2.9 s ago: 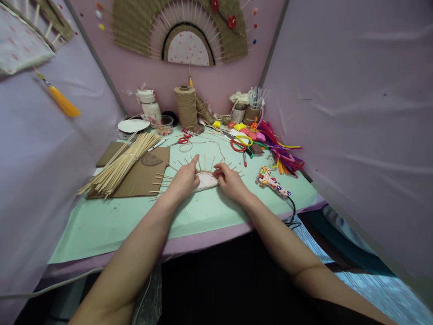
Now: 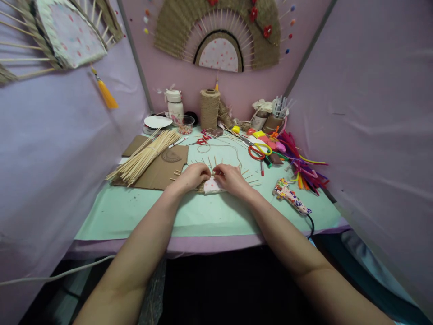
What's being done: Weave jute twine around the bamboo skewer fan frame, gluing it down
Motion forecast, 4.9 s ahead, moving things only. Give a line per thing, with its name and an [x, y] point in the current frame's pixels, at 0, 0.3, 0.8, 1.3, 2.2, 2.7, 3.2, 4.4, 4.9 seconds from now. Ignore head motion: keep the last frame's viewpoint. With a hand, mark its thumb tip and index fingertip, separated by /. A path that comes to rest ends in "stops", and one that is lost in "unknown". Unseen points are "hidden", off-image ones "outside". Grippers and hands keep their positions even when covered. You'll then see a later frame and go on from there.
jute twine strand: [212, 173] [205, 176] [205, 177] [205, 177] [207, 178] [202, 179] [202, 181] [198, 181] [209, 174]
left hand: [208, 176]/[210, 178] [194, 168]/[195, 171] [197, 176]/[202, 173] [198, 178]/[202, 177] [205, 183]/[202, 186] [194, 169]/[194, 174] [196, 185]/[195, 188] [187, 166]/[187, 176] [204, 175]/[208, 178]
right hand: [217, 176]/[212, 173] [217, 177]/[212, 175] [210, 178]/[207, 180] [211, 177]/[208, 180] [210, 178]/[208, 181] [210, 177]/[208, 181] [210, 177]/[208, 181] [220, 192]/[218, 186] [214, 175]/[209, 176]

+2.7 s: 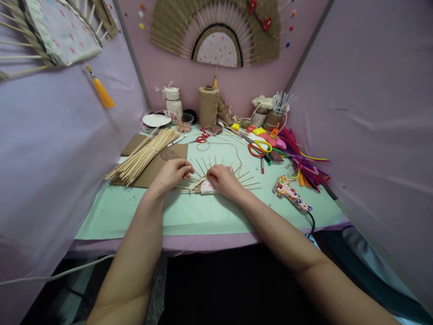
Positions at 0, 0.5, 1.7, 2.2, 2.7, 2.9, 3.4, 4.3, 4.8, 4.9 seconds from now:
jute twine strand: [201, 178] [202, 180] [197, 180] [208, 173] [208, 173] [208, 173] [200, 180] [202, 179] [240, 157] [240, 157]
left hand: [193, 168]/[193, 173] [195, 184]/[195, 187] [186, 165]/[186, 174] [204, 173]/[207, 176] [206, 173]/[206, 178] [205, 173]/[206, 178] [189, 190]/[189, 194] [190, 182]/[188, 184] [216, 185]/[214, 187] [223, 187]/[220, 188]
right hand: [210, 175]/[207, 179] [210, 176]/[207, 179] [220, 190]/[218, 184] [213, 173]/[209, 175] [210, 175]/[209, 177] [210, 175]/[209, 178] [210, 176]/[209, 179] [216, 172]/[210, 164] [235, 179]/[234, 181] [245, 177]/[243, 180]

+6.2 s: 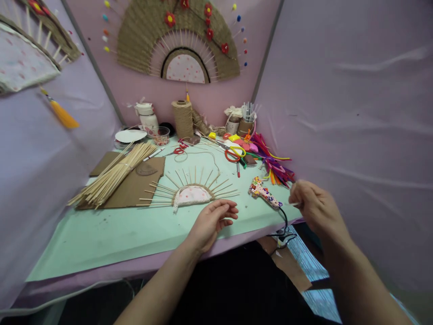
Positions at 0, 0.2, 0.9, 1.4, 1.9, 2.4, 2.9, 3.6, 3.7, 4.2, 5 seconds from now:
floral-patterned hot glue gun: [263, 192] [263, 192] [263, 192] [263, 192] [263, 192] [263, 192] [263, 192] [263, 192] [263, 192] [263, 191] [241, 187]
jute twine strand: [216, 164] [216, 164] [216, 164] [216, 164] [216, 164] [216, 164] [216, 164] [216, 164] [216, 164] [216, 164] [180, 190]
left hand: [232, 204]/[235, 205] [241, 207]/[243, 212] [248, 205]/[249, 209] [235, 203]/[231, 192] [221, 192]/[223, 194] [243, 205]/[246, 205] [288, 239]/[293, 245] [317, 288]/[327, 256] [313, 284]/[322, 266] [244, 204]/[247, 201] [183, 204]/[178, 195]
right hand: [295, 181]/[298, 201] [298, 214]/[298, 217] [248, 198]/[243, 195] [240, 183]/[234, 184] [248, 186]/[224, 190] [266, 197]/[254, 194] [310, 192]/[301, 189] [298, 202]/[289, 198] [292, 199]/[284, 196] [260, 197]/[263, 185] [239, 192]/[237, 199]

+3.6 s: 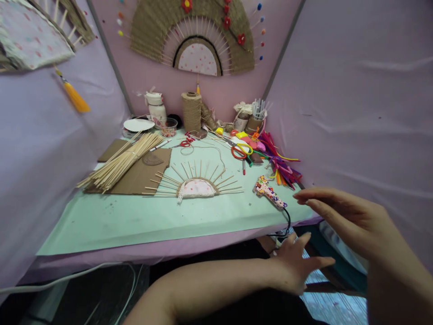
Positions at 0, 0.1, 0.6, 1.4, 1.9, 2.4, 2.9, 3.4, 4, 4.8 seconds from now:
floral-patterned hot glue gun: [268, 192] [268, 192] [268, 190] [243, 184] [204, 182] [199, 181] [191, 178] [187, 175] stops
jute twine strand: [221, 159] [221, 159] [221, 159] [184, 182] [187, 179] [189, 178] stops
left hand: [317, 289]/[329, 260] [313, 285]/[323, 269] [251, 201]/[254, 198] [188, 196]/[183, 187] [177, 179]/[185, 179] [182, 174]/[188, 175] [184, 170]/[185, 175] stops
right hand: [309, 202]/[298, 198] [303, 199]/[293, 195] [265, 196]/[268, 184] [246, 188]/[242, 195] [208, 192]/[214, 195] [211, 190]/[218, 194] [199, 186]/[209, 191] [198, 181]/[211, 187] stops

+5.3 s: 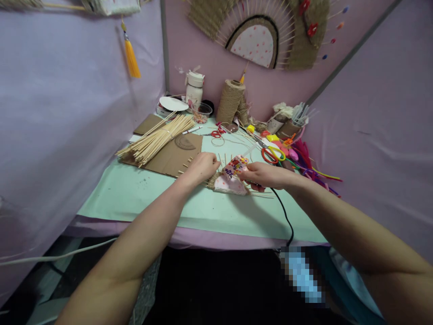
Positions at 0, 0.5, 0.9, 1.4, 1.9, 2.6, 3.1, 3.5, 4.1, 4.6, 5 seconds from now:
floral-patterned hot glue gun: [236, 168] [233, 170] [232, 170] [230, 172] [229, 175] [229, 178] [229, 180] [245, 178] [294, 203] [302, 207] [302, 207]
left hand: [219, 162]/[216, 167] [218, 162]/[216, 167] [218, 162]/[216, 166] [219, 162]/[216, 166] [219, 162]/[216, 166] [218, 162]/[216, 166] [218, 162]/[216, 165] [218, 162]/[215, 167] [215, 170]/[216, 171] [213, 173]/[213, 176] [211, 176]/[212, 179]
right hand: [235, 175]/[252, 185] [233, 176]/[249, 186] [231, 177]/[247, 187] [230, 180]/[245, 189] [231, 184]/[248, 192] [231, 186]/[250, 195] [232, 188]/[250, 196] [245, 188]/[263, 198] [296, 212]/[298, 203] [236, 191]/[232, 170] [230, 190]/[224, 164]

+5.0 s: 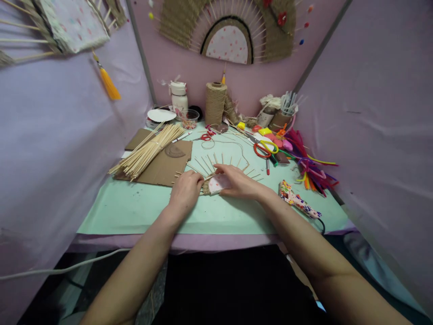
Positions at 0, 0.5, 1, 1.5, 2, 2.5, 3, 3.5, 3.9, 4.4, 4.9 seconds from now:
bamboo skewer fan frame with dotted base: [219, 181] [218, 180] [216, 180] [216, 180] [216, 181] [215, 183] [216, 182] [215, 183] [210, 181] [206, 182] [212, 181]
jute twine strand: [208, 177] [209, 178] [208, 178] [209, 178] [209, 179] [207, 181] [214, 175] [215, 173] [198, 177] [197, 179] [241, 161]
left hand: [201, 180]/[203, 183] [203, 184]/[204, 185] [206, 188]/[207, 188] [204, 190]/[210, 181] [209, 193]/[211, 182] [205, 198]/[204, 189] [207, 183]/[215, 167] [205, 186]/[214, 168] [186, 179]/[190, 168] [197, 191]/[193, 185] [194, 188]/[194, 186]
right hand: [221, 191]/[212, 167] [222, 191]/[213, 169] [221, 192]/[213, 169] [221, 192]/[213, 170] [220, 192]/[213, 170] [218, 202]/[216, 172] [227, 183]/[217, 165] [222, 182]/[212, 163] [223, 179]/[214, 164] [210, 179]/[199, 168] [243, 164]/[243, 160]

